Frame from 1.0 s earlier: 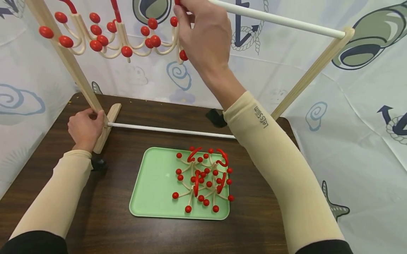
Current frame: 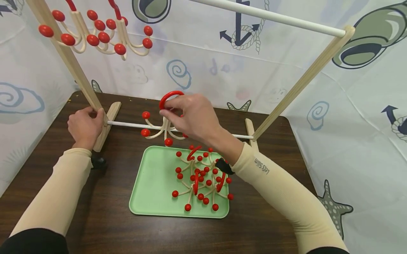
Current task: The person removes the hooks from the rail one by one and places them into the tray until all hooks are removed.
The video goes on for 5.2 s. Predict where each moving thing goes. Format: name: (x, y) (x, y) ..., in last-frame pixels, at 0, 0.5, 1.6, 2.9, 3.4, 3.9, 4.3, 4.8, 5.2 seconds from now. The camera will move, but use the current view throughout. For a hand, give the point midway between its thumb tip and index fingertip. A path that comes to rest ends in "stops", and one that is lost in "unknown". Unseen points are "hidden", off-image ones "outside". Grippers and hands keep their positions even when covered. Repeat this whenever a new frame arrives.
cream multi-prong hanger with red hook and ball tips: (167, 122) (161, 146) (168, 158) stops
cream multi-prong hanger with red hook and ball tips: (121, 30) (121, 30) (121, 30) (121, 30) (121, 30) (121, 30) (121, 30) (121, 30) (130, 34)
right hand: (157, 112) (151, 140) (157, 152) (164, 154) (161, 140) (146, 75) (112, 33) (96, 17) (114, 3)

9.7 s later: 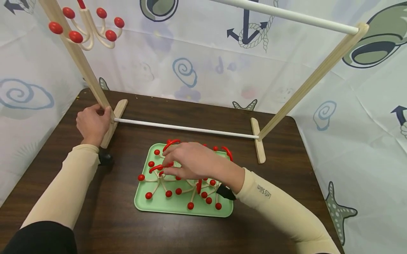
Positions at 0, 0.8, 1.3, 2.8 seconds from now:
cream multi-prong hanger with red hook and ball tips: (88, 20) (88, 20) (88, 20) (107, 31)
right hand: (160, 171) (121, 76) (61, 18) outside

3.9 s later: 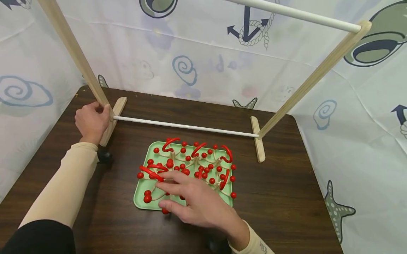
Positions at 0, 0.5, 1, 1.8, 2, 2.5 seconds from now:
cream multi-prong hanger with red hook and ball tips: (167, 188) (170, 190) (176, 201) (171, 195) stops
right hand: (153, 193) (158, 196) (163, 202) (163, 201) (165, 203) (165, 206)

